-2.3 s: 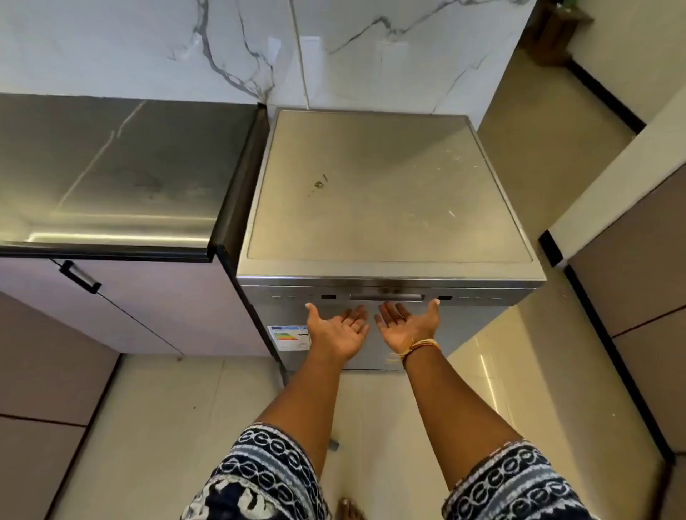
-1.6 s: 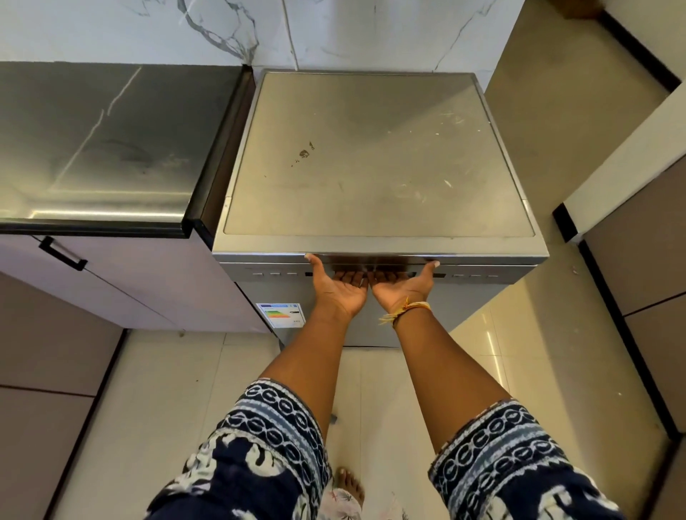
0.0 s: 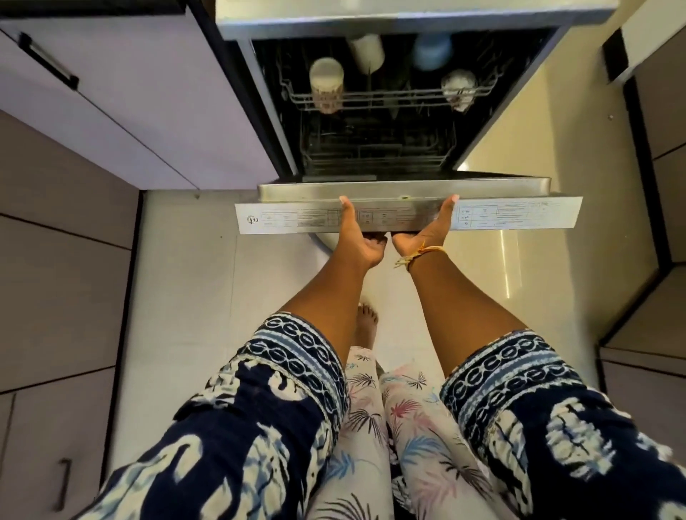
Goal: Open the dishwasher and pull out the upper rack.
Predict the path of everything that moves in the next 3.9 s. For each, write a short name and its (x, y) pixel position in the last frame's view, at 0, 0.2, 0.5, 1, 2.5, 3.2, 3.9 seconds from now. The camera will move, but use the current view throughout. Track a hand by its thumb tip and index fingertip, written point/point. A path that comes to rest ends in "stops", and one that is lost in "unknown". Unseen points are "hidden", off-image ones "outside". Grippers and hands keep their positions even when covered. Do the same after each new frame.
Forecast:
stainless steel dishwasher door: (402, 193) (401, 200) (399, 197) (394, 217) (378, 265) (374, 258) (374, 258)
left hand: (350, 193)/(366, 217) (359, 224)/(359, 239) (381, 209)/(362, 173) (377, 260)/(361, 222) (357, 359)/(356, 333) (319, 360)/(308, 322) (194, 279)/(188, 235)

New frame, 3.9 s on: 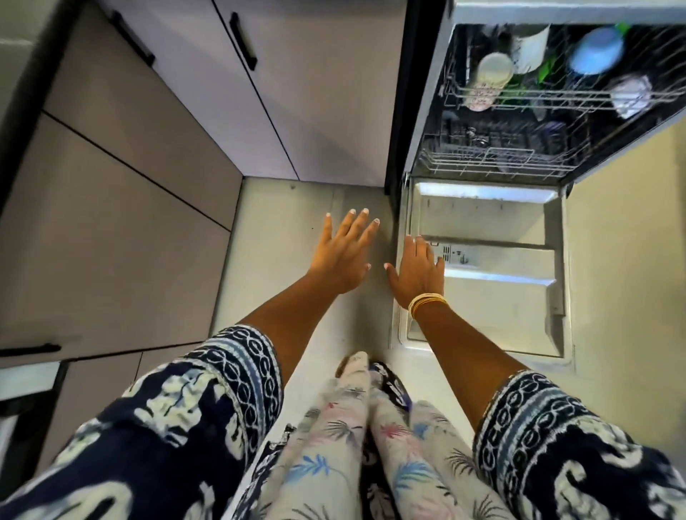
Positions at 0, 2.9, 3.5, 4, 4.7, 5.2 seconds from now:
wire upper dishwasher rack: (557, 73) (557, 94) (560, 113) (562, 118) (564, 132) (558, 142)
left hand: (372, 261)/(373, 217) (457, 150)/(460, 151) (456, 193)/(463, 190) (454, 201)/(462, 196) (456, 222)/(461, 218) (447, 235)/(458, 228)
right hand: (389, 263)/(411, 237) (535, 146)/(534, 156) (537, 198)/(535, 197) (528, 202)/(530, 210) (534, 221)/(540, 226) unknown

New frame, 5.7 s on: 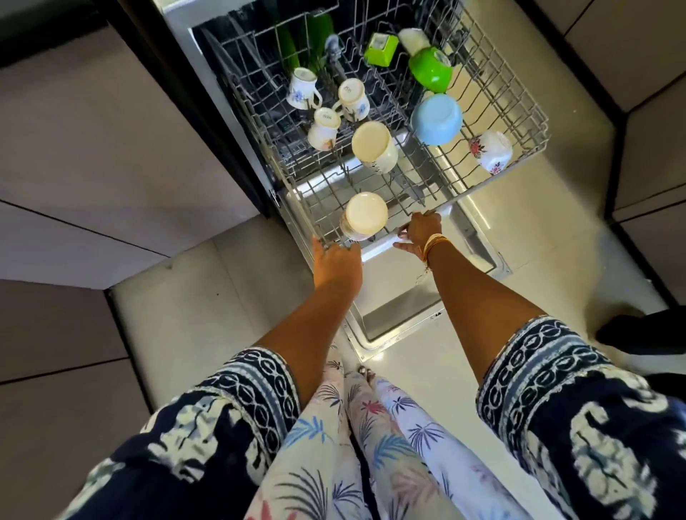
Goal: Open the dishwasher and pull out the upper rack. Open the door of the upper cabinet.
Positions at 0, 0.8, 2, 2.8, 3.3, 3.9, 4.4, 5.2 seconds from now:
left hand: (355, 264)/(352, 246) (285, 263)/(267, 234) unknown
right hand: (410, 213)/(413, 205) (323, 232)/(344, 188) unknown

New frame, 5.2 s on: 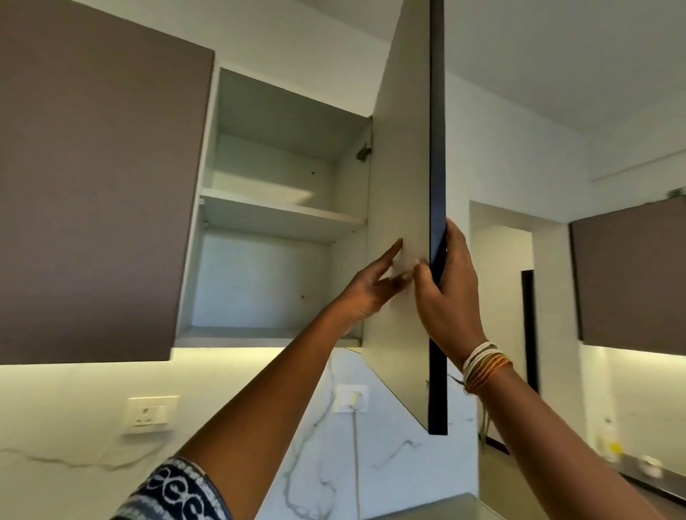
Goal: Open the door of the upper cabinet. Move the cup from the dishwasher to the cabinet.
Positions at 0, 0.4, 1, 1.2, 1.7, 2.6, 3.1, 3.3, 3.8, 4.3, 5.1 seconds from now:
brown cabinet door with drawing: (407, 204) (455, 204) (463, 213) (464, 217) (403, 267) stops
small white cup with orange flower: hidden hidden hidden hidden outside outside outside outside outside outside (217, 518)
cream mug with lattice pattern: hidden hidden hidden hidden outside outside outside outside outside outside (309, 508)
left hand: (422, 271)/(408, 244) (486, 335)/(471, 279) (496, 357)/(478, 302) (478, 367)/(466, 323) outside/(505, 509) outside outside outside outside outside outside/(213, 488)
right hand: (424, 260)/(442, 218) (541, 280)/(563, 245) (547, 316)/(564, 276) (536, 334)/(555, 298) outside/(545, 513) outside outside outside outside outside (293, 515)/(318, 456)

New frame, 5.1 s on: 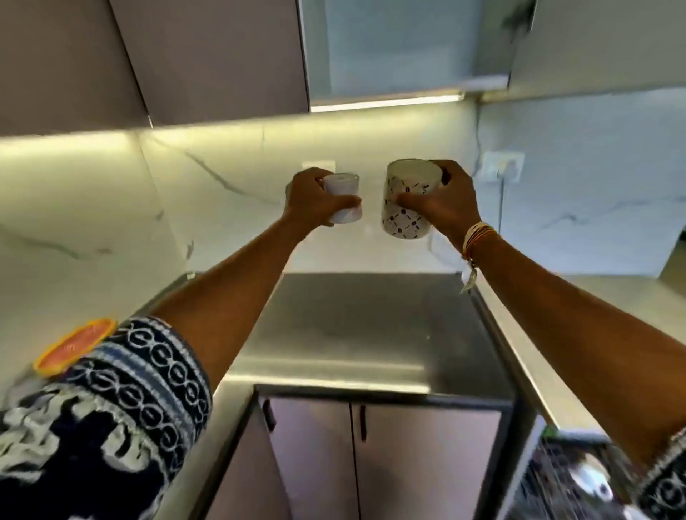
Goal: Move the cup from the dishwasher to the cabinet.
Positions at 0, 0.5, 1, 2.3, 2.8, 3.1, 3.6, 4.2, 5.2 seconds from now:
small white cup with orange flower: (342, 198) (336, 73) (346, 67) (336, 78) stops
cream mug with lattice pattern: (409, 198) (407, 53) (383, 47) (346, 63) stops
left hand: (362, 200)/(338, 182) (348, 68)/(330, 56) (353, 69)/(344, 61) (331, 85)/(322, 72) (348, 83)/(337, 76) (371, 99)/(356, 79) (421, 211)/(412, 179) (527, 481)/(527, 462) outside
right hand: (394, 197)/(425, 168) (393, 43)/(419, 23) (369, 36)/(389, 32) (340, 78)/(345, 73) (372, 85)/(373, 82) (381, 83)/(391, 79) (437, 226)/(435, 199) (556, 481)/(551, 475) outside

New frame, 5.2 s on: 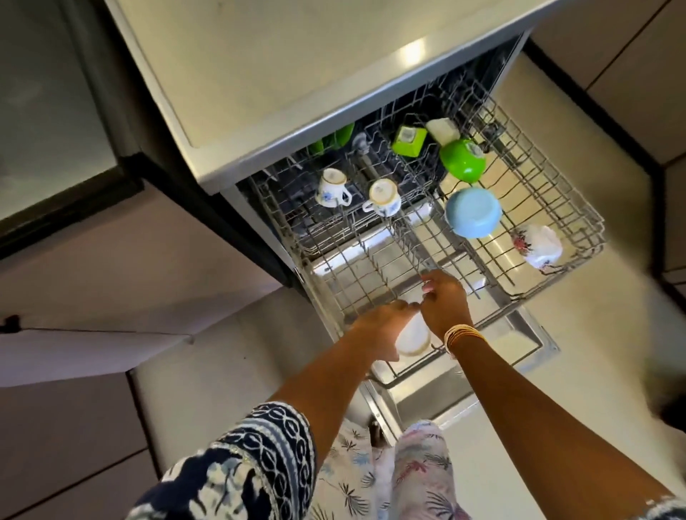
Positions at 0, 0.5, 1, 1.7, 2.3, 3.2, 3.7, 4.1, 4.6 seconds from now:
white mug with red flowers: (409, 333) (355, 254) (345, 235) outside hidden hidden hidden hidden hidden
small white cup with blue flower: (384, 197) (384, 197) (386, 193) outside hidden hidden hidden hidden hidden
left hand: (394, 356)/(415, 308) (368, 265)/(347, 228) (355, 239)/(325, 213) outside unknown
right hand: (431, 298)/(421, 276) (385, 218)/(397, 189) (367, 199)/(390, 179) outside unknown

